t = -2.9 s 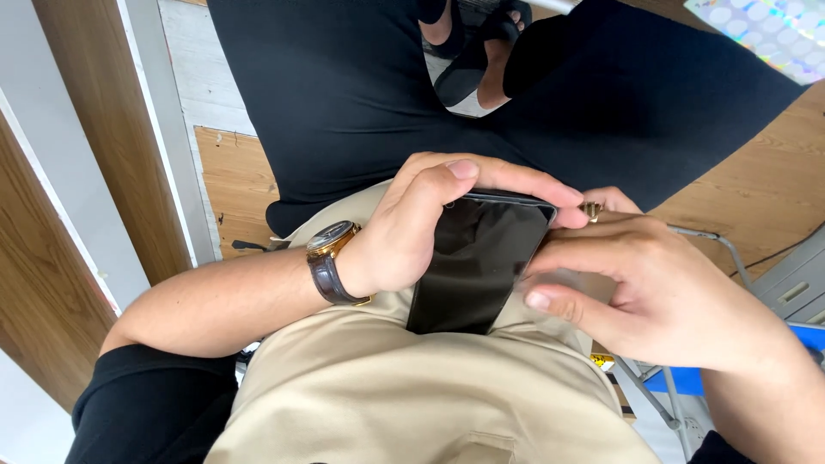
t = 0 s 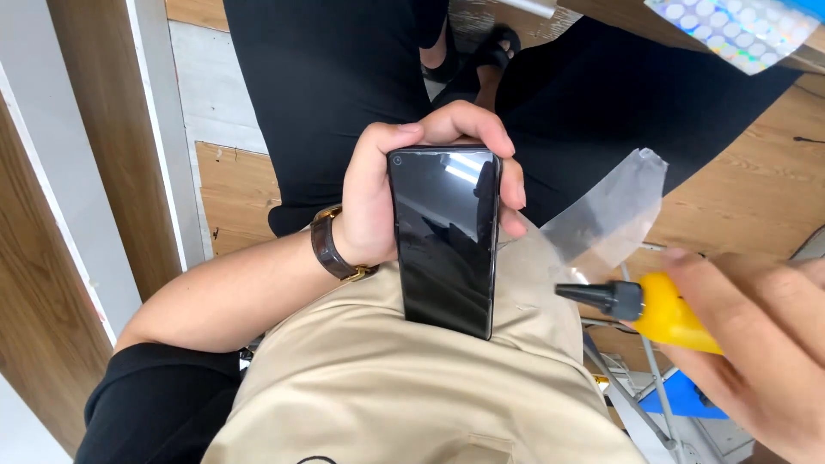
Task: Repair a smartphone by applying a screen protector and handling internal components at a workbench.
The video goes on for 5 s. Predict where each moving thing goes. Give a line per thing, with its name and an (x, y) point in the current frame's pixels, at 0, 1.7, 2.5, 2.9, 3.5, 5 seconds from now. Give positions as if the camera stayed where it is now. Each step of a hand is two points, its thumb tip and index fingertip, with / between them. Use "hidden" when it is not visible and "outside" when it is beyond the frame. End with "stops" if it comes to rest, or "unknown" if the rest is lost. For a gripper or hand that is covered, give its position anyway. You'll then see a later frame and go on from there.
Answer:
black smartphone: (446, 241) (490, 266) (510, 219) (526, 215) (564, 287) (334, 244)
clear plastic sheet: (593, 232) (581, 269) hidden hidden (717, 278) (509, 249)
yellow squeeze bottle with black nozzle: (673, 313) hidden outside stops
left hand: (421, 129)/(502, 157) (493, 162)/(574, 209) (500, 147)/(551, 188) (508, 148)/(567, 185) (567, 174)/(629, 207) (294, 95)/(398, 144)

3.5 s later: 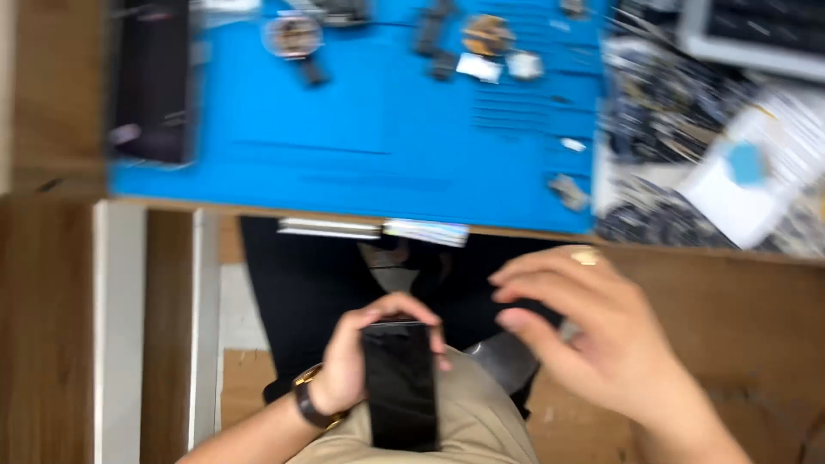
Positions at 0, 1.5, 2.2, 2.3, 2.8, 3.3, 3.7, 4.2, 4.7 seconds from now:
black smartphone: (400, 384) (256, 377) (294, 375) (302, 375) (345, 375) stops
clear plastic sheet: (496, 361) (333, 355) (388, 358) (400, 360) (450, 352) (460, 351) stops
smartphone in clear case: (152, 80) (80, 76) (325, 47) (371, 35) (461, 137) (514, 157) (513, 148) (501, 170) (452, 138)
left hand: (378, 313)/(433, 326) (240, 299)/(288, 313) (273, 300)/(325, 318) (281, 301)/(335, 319) (317, 302)/(373, 318) (331, 299)/(384, 317) stops
right hand: (498, 310)/(494, 296) (156, 65)/(178, 54) (419, 32)/(393, 8) (480, 43)/(424, 12) (629, 132)/(429, 94) (636, 152)/(475, 122) (637, 147)/(474, 113) (630, 161)/(447, 173) (565, 90)/(448, 77)

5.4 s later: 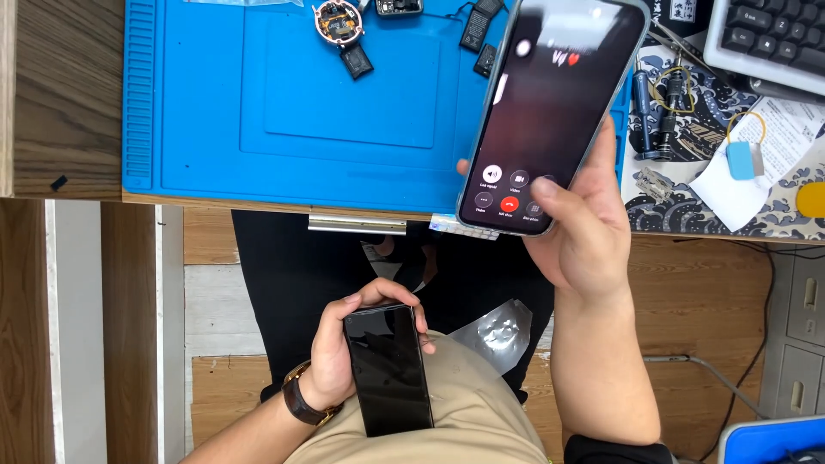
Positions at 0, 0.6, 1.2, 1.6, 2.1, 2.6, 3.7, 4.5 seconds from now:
black smartphone: (388, 369) (388, 372) (388, 370) (390, 371) (390, 371) (391, 365) (387, 371) (355, 351)
clear plastic sheet: (490, 342) (491, 342) (489, 340) (492, 341) (494, 340) (496, 335) (488, 345) (468, 328)
smartphone in clear case: (552, 113) (549, 117) (550, 114) (549, 119) (580, 114) (579, 188) (665, 94) hidden
left hand: (358, 296)/(414, 308) (356, 297)/(413, 310) (358, 297)/(413, 309) (356, 298)/(412, 310) (358, 297)/(412, 310) (360, 293)/(412, 307) (355, 291)/(411, 306) (318, 278)/(378, 285)
right hand: (530, 191)/(572, 94) (524, 206)/(578, 95) (530, 196)/(586, 96) (574, 180)/(577, 89) (669, 145)/(575, 62) (689, 172)/(519, 180) outside/(532, 90) unknown

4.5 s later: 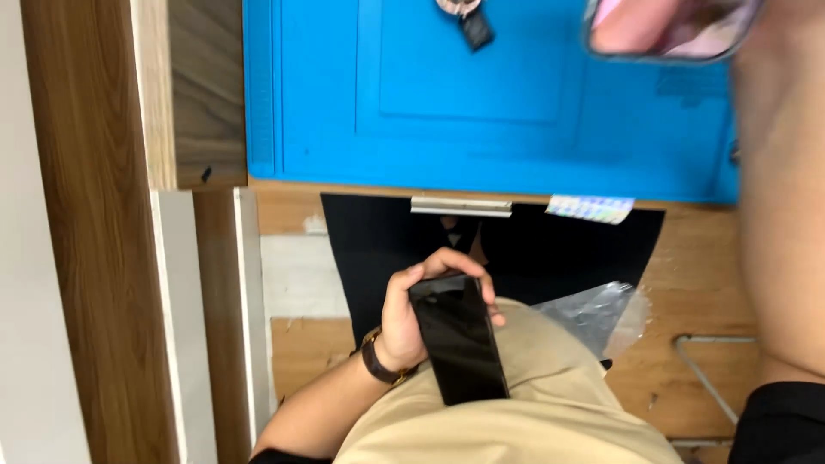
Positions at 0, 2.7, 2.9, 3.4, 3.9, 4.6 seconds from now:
black smartphone: (459, 339) (522, 378) (536, 392) (520, 363) (520, 343) (516, 342)
clear plastic sheet: (583, 322) (655, 381) (599, 393) (577, 380) (567, 373) (580, 386)
left hand: (419, 265)/(479, 273) (482, 301)/(542, 320) (516, 332)/(569, 348) (510, 307)/(564, 326) (515, 296)/(568, 314) (512, 288)/(564, 309)

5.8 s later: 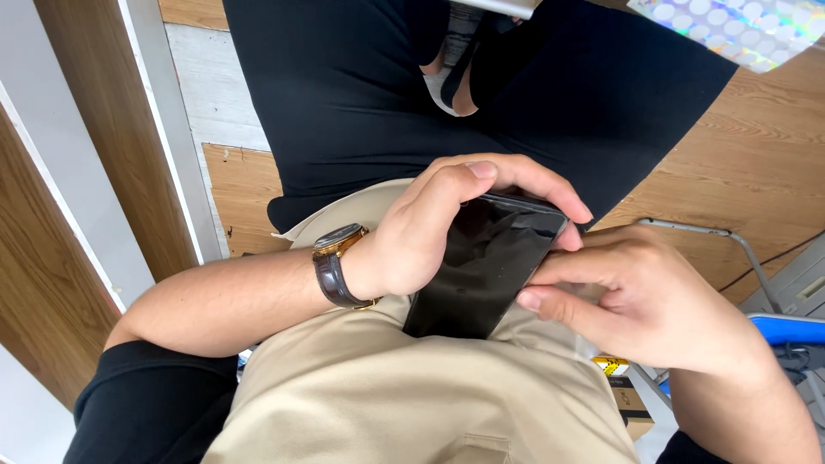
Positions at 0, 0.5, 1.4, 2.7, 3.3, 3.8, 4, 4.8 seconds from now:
black smartphone: (481, 266) (482, 274) (481, 273) (419, 254) (423, 245) (432, 251) (433, 250) (441, 260)
clear plastic sheet: (567, 330) (558, 335) (578, 319) (609, 236) (605, 234) (608, 227) (611, 230) (626, 215)
left hand: (497, 169)/(580, 221) (505, 179)/(580, 233) (495, 177)/(571, 230) (361, 118)/(471, 155) (365, 115)/(471, 153) (388, 123)/(490, 159) (389, 125)/(490, 162) (401, 126)/(509, 164)
right hand: (525, 300)/(529, 305) (529, 302)/(547, 314) (535, 286)/(543, 300) (476, 236)/(479, 249) (477, 250)/(485, 271) (484, 228)/(486, 246) (482, 238)/(490, 257) (512, 241)/(502, 264)

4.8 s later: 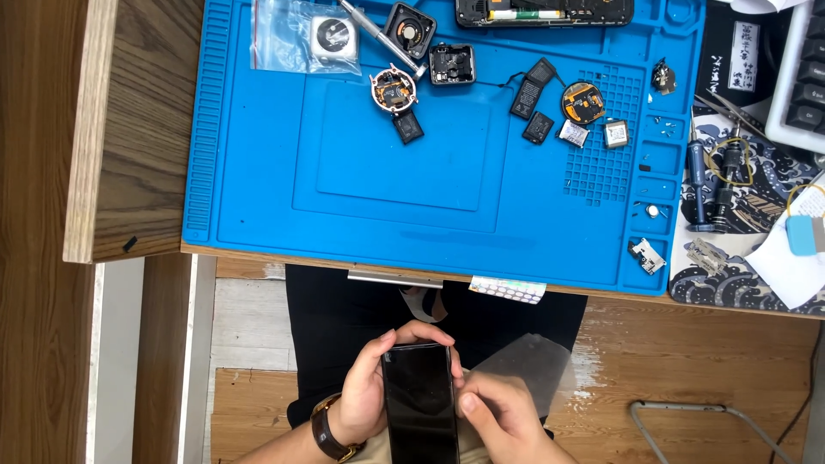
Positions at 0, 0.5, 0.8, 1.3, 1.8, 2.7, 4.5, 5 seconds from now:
clear plastic sheet: (528, 371) (539, 390) (535, 386) (536, 380) (534, 416) (559, 393) (516, 354) (497, 385)
left hand: (393, 332)/(449, 346) (396, 333)/(442, 351) (397, 335)/(442, 354) (396, 332)/(444, 340) (396, 332)/(443, 320) (403, 335)/(446, 349) (401, 341)/(467, 334) (388, 333)/(455, 343)
right hand: (465, 395)/(468, 419) (456, 404)/(467, 428) (459, 391)/(464, 420) (459, 397)/(468, 424) (455, 426)/(483, 447) (474, 404)/(479, 426) (656, 408)/(592, 393) unknown

